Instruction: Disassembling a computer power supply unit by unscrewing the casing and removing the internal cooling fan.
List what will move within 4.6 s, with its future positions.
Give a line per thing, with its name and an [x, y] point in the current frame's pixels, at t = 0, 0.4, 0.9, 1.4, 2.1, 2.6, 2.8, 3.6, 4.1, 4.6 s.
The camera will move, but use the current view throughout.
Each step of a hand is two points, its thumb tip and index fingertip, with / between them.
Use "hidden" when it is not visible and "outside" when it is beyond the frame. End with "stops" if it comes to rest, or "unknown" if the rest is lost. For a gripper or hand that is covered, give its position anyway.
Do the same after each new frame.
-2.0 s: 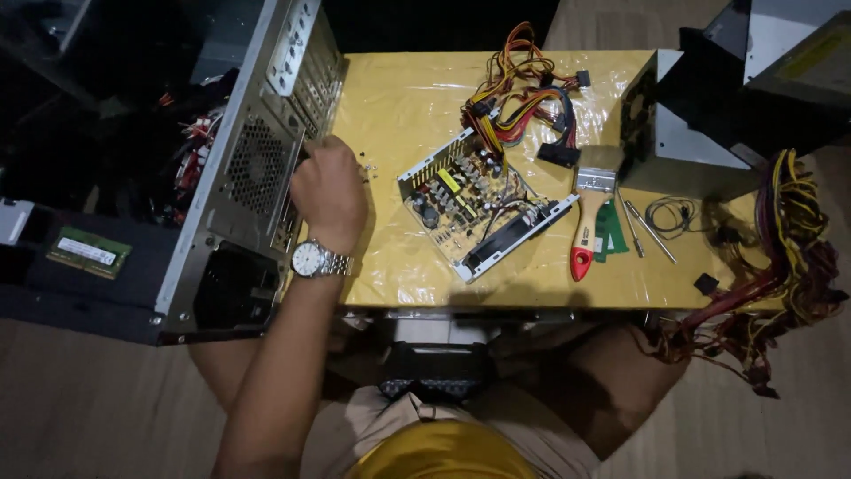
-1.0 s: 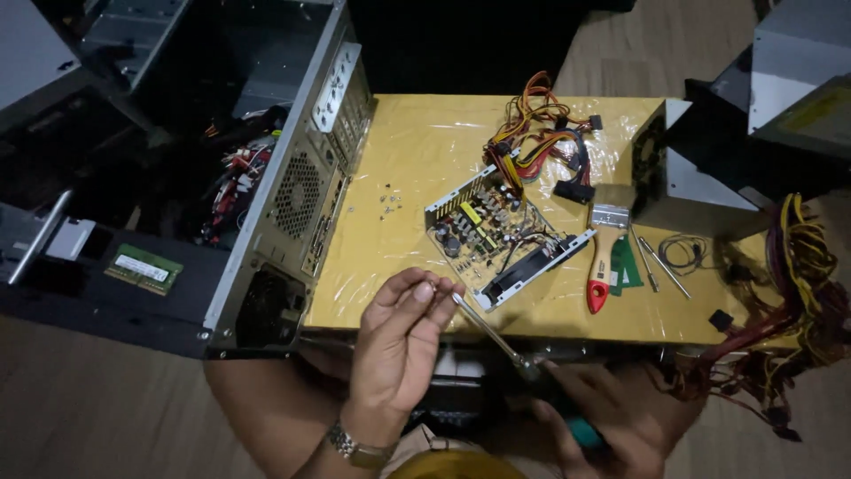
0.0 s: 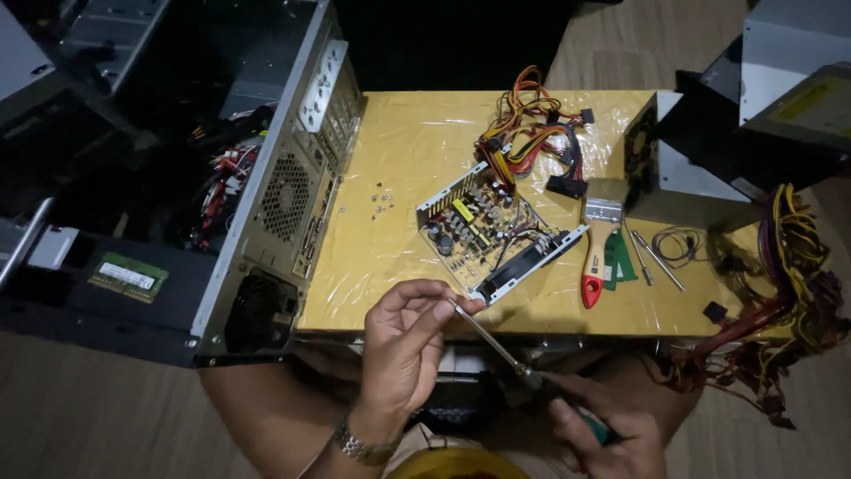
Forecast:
open power supply unit with fan and cables: [495, 233] [495, 233] [486, 222] [481, 212] [476, 223] [470, 229] [470, 228] [470, 232] stops
green-handled screwdriver: [545, 386] [616, 391] [610, 389] [593, 359] [587, 356] [587, 363] [589, 366] [581, 361] [570, 365] [569, 363]
small silver screw: [449, 302] [552, 291] [541, 294] hidden hidden hidden hidden hidden hidden hidden
left hand: [449, 306]/[443, 292] [531, 321]/[499, 248] [508, 264]/[481, 239] [487, 237]/[464, 215] [497, 267]/[477, 244] [506, 286]/[476, 255] [508, 289]/[482, 258] [500, 286]/[485, 261] [504, 291]/[484, 264] [502, 294]/[486, 270]
right hand: [556, 403]/[544, 380] [628, 406]/[617, 432] [621, 414]/[630, 390] [596, 386]/[606, 376] [593, 385]/[599, 353] [589, 382]/[591, 365] [583, 388]/[603, 370] [579, 385]/[595, 372] [584, 377]/[574, 368] [568, 382]/[575, 386]

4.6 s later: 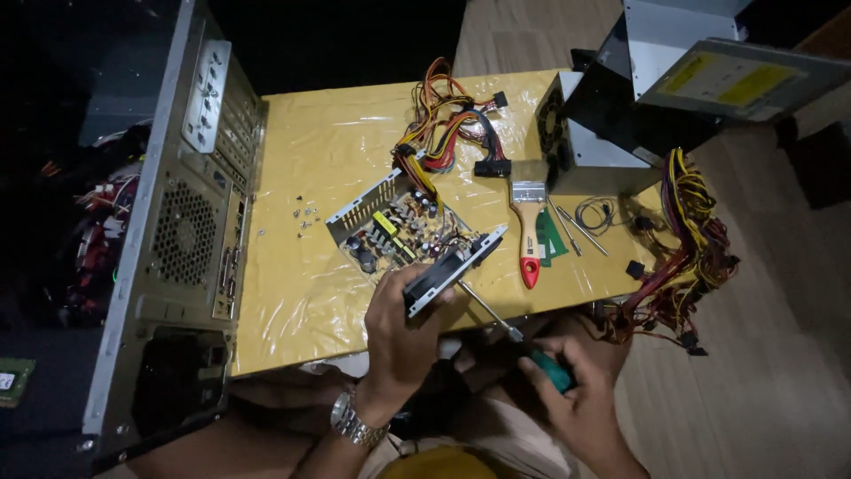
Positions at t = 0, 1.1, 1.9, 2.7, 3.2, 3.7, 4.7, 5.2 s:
open power supply unit with fan and cables: [412, 239] [417, 272] [415, 275] [411, 277] [412, 270] [423, 270] stops
green-handled screwdriver: [524, 342] [573, 243] [565, 225] stops
paintbrush with red-tipped handle: [528, 221] [528, 221] [528, 221] [521, 195] [504, 222] stops
left hand: [453, 293]/[433, 271] [444, 351]/[425, 303] [374, 261]/[348, 234] [379, 292]/[338, 227] [369, 277]/[325, 231] [382, 265]/[359, 226] [390, 261]/[368, 213] [384, 264]/[365, 213]
right hand: [527, 363]/[535, 365] [590, 271]/[591, 251] [507, 268]/[521, 244] [505, 203]/[520, 189] [518, 280]/[489, 234] [463, 234]/[456, 248] [467, 228]/[468, 216] [468, 233]/[468, 218]

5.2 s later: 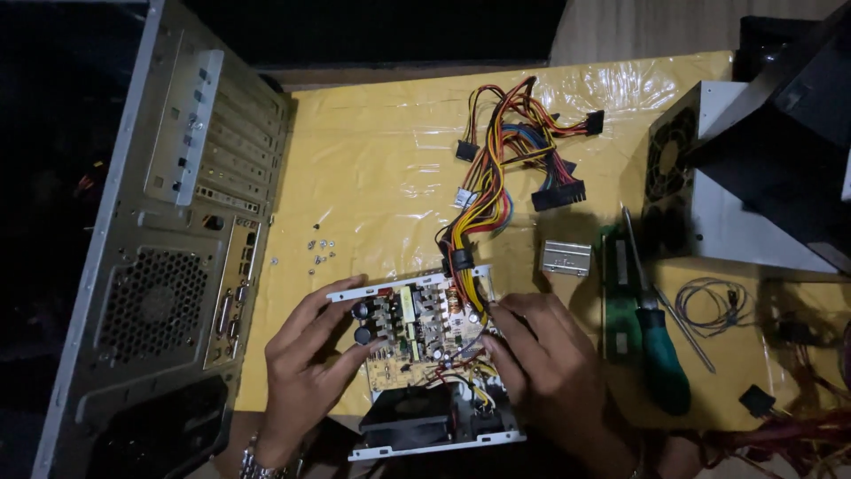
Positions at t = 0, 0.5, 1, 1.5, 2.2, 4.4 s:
green-handled screwdriver: [652, 317] [652, 317] [652, 317] [652, 317] [652, 317] outside
left hand: [379, 346]/[356, 292] [370, 356]/[341, 303] [283, 278]/[281, 254] [278, 274]/[287, 251] [311, 250]/[317, 253] [319, 470]/[347, 444]
right hand: [487, 335]/[492, 311] [514, 343]/[515, 329] [633, 393]/[667, 378] [637, 375]/[673, 358] [642, 369]/[678, 352] outside

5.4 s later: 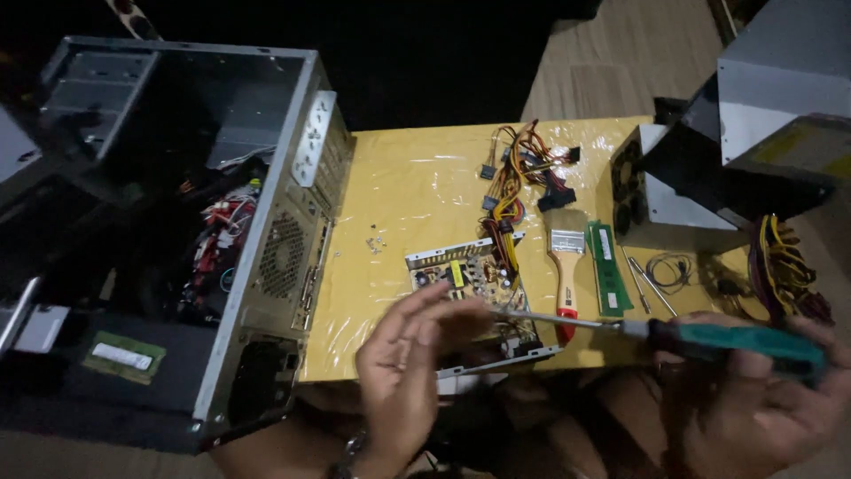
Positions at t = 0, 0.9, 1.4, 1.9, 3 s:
green-handled screwdriver: [672, 337] [588, 236] [578, 240] [554, 221] [562, 201]
left hand: [434, 323]/[447, 289] [454, 284]/[428, 236] [457, 282]/[432, 235] [458, 283]/[433, 236] [455, 281]/[423, 230]
right hand: [748, 348]/[788, 323] [583, 257]/[628, 208] [571, 266]/[594, 215] [539, 247]/[549, 184] [535, 243]/[553, 191]

